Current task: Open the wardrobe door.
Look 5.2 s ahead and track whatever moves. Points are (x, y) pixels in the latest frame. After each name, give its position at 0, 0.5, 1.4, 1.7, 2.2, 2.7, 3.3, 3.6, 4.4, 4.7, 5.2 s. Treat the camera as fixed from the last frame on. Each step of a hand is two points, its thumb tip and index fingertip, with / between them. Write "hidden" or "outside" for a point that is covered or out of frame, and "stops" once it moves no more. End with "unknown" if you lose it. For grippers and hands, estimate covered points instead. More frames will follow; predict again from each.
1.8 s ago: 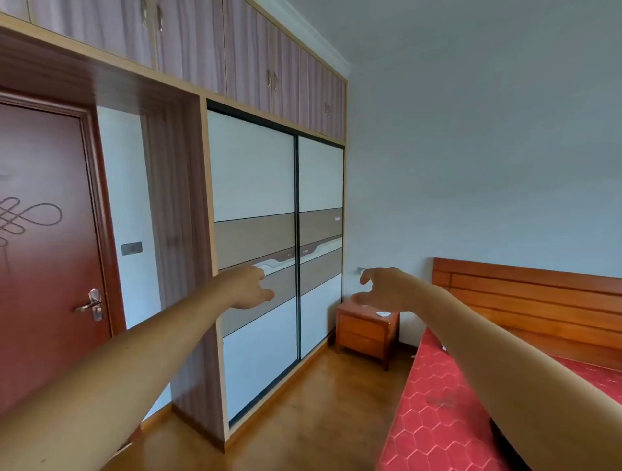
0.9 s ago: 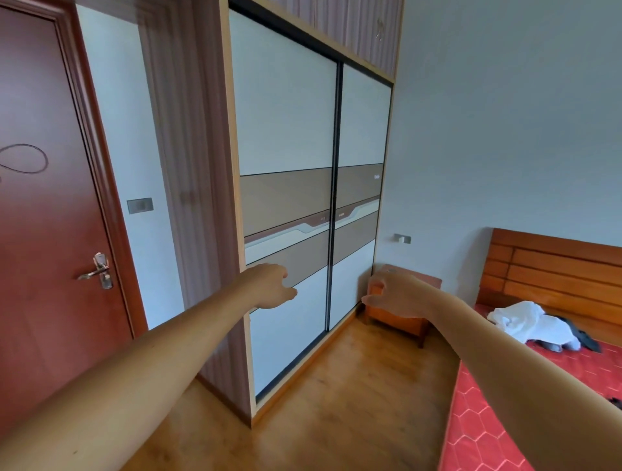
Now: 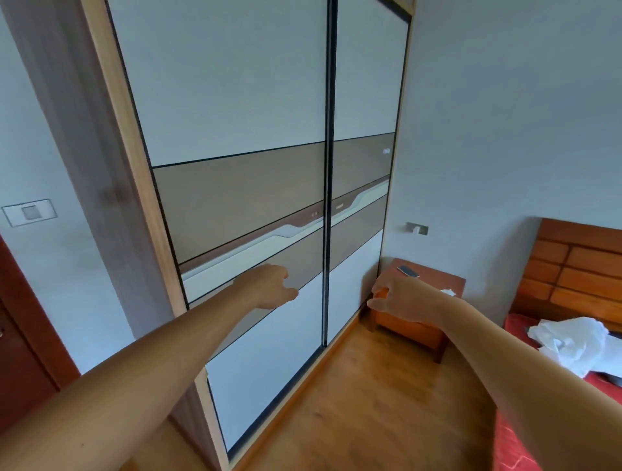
white and taupe sliding wardrobe door: (255, 214) (255, 214) (255, 214) (255, 214) (255, 214) (253, 162) (271, 157) (280, 149) (304, 143) (314, 140) (327, 140)
left hand: (297, 289)/(285, 269) (334, 238)/(323, 228) (284, 210)/(272, 212) (262, 209)/(248, 210) (222, 186)/(200, 172) (190, 187)/(148, 169) (216, 188)/(187, 161) (233, 188)/(209, 158) (278, 176)/(266, 151) (297, 172)/(287, 147) (326, 167)/(314, 147)
right hand: (365, 300)/(372, 291) (387, 246)/(388, 242) (312, 203)/(309, 201) (290, 200)/(287, 201) (256, 169)/(246, 159) (223, 173)/(215, 132) (244, 164)/(237, 131) (239, 141)/(234, 122) (259, 128)/(252, 108) (281, 129)/(275, 109) (310, 132)/(305, 113)

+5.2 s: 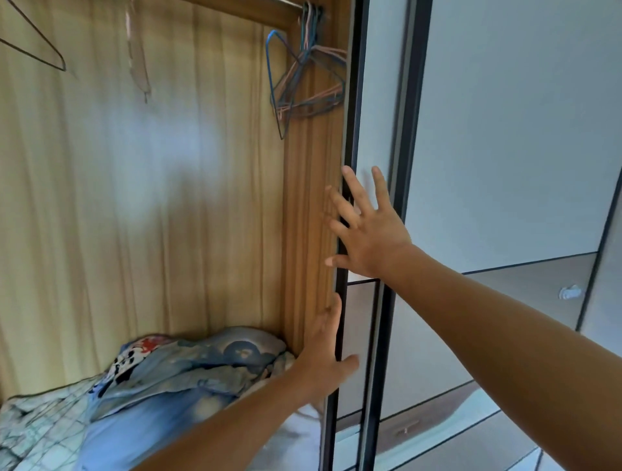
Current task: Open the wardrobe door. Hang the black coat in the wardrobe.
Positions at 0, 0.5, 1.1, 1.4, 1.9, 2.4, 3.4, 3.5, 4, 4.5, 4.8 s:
white and taupe sliding wardrobe door: (364, 286) (378, 293) (372, 296) (372, 296) (372, 296) hidden hidden hidden hidden hidden hidden
left hand: (360, 352)/(338, 291) (359, 352)/(349, 292) (190, 357)/(183, 324) (215, 377)/(205, 372) outside unknown
right hand: (324, 258)/(326, 210) (339, 253)/(337, 206) (261, 326)/(269, 312) (277, 371)/(289, 354) outside unknown

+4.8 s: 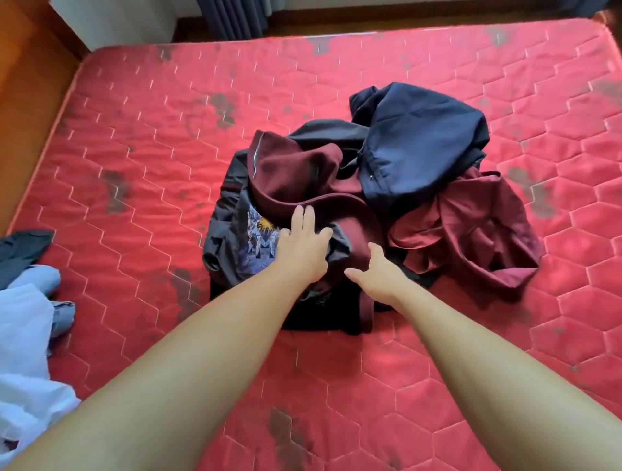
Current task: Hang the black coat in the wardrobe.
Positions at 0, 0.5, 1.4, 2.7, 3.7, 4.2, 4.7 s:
black and maroon coat with printed lining: (296, 223) (300, 226) (339, 213) (27, 22) (163, 172) outside (119, 196)
left hand: (315, 256)/(324, 229) (320, 298)/(332, 280) (294, 164)/(287, 117) unknown
right hand: (348, 270)/(372, 244) (341, 254)/(362, 246) (409, 84)/(383, 80) unknown

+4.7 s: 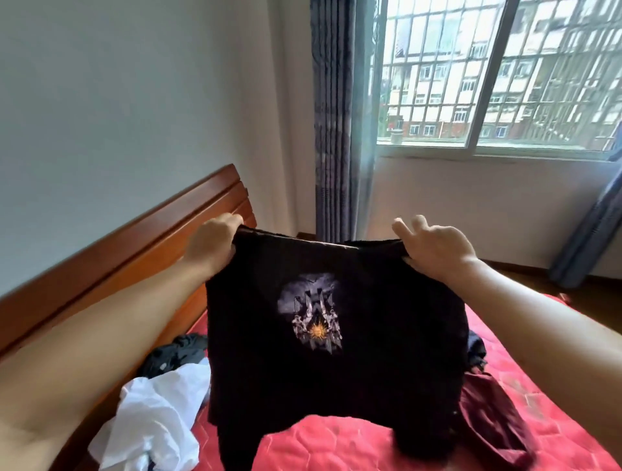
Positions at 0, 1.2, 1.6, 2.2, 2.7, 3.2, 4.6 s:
black and maroon coat with printed lining: (335, 335) (413, 268) (414, 288) (431, 317) (596, 442) hidden hidden
left hand: (222, 239)/(237, 236) (347, 117)/(320, 104) (309, 173)/(337, 146) (386, 166)/(367, 170) (610, 223)/(583, 234) unknown
right hand: (411, 255)/(405, 222) (464, 137)/(504, 117) (500, 194)/(513, 151) (512, 178)/(558, 181) outside unknown

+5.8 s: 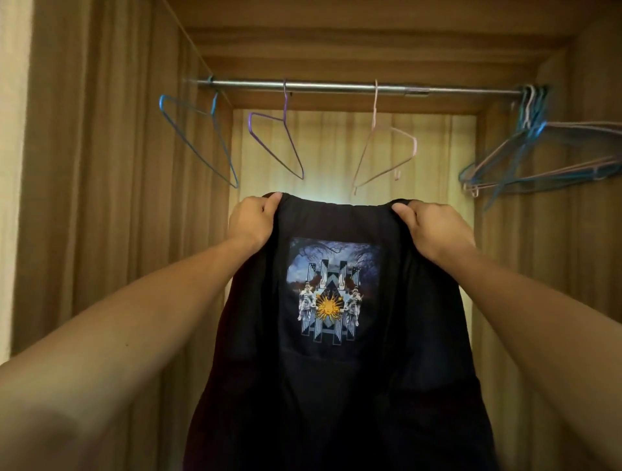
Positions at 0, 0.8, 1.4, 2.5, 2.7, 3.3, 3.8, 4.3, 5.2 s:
black and maroon coat with printed lining: (335, 350) (341, 452) outside hidden hidden (376, 363) (376, 363) outside (351, 445)
pink wire hanger: (384, 153) hidden hidden (390, 147) (391, 139) (385, 191) (307, 323) (278, 398) (303, 373)
left hand: (276, 192)/(258, 219) (264, 363)/(278, 361) (289, 401)/(299, 398) (359, 172)/(358, 144) (356, 169)/(355, 142) (348, 196)/(327, 186) (295, 282)/(295, 296) (286, 353)/(286, 369) (305, 340)/(306, 352)
right hand: (398, 203)/(409, 219) (369, 360)/(383, 353) (355, 398)/(361, 386) (390, 127)/(396, 110) (410, 100)/(402, 107) (434, 124)/(406, 140) (397, 271)/(373, 296) (377, 392)/(395, 381) (376, 331)/(383, 327)

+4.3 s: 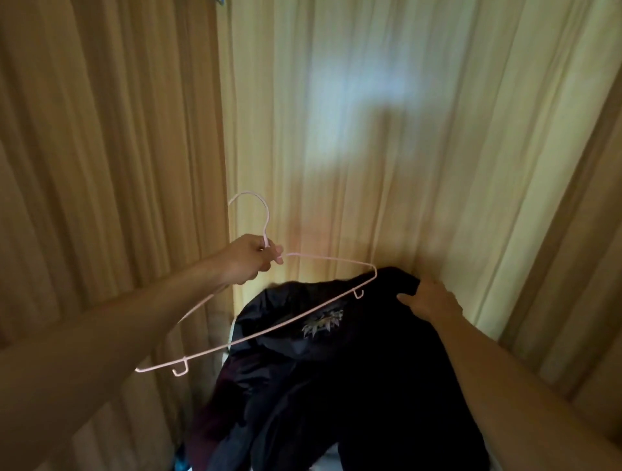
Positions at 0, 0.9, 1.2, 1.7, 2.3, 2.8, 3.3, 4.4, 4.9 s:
black and maroon coat with printed lining: (350, 374) (335, 367) (324, 373) (313, 375) (321, 381) (330, 382) (326, 367) (433, 42) (534, 26)
pink wire hanger: (267, 291) (298, 268) (318, 295) (308, 303) (318, 302) (356, 298) (342, 267) outside outside
left hand: (279, 243)/(279, 262) (302, 230)/(303, 243) (332, 252)/(329, 269) (319, 254)/(317, 269) (260, 304)/(256, 286) (271, 295)/(267, 290) (331, 228)/(320, 240) outside outside
right hand: (396, 295)/(421, 286) (405, 226)/(417, 221) (387, 229)/(399, 218) (336, 278)/(355, 271) (355, 291)/(368, 258) (391, 301)/(415, 273) (384, 257)/(412, 237) outside outside

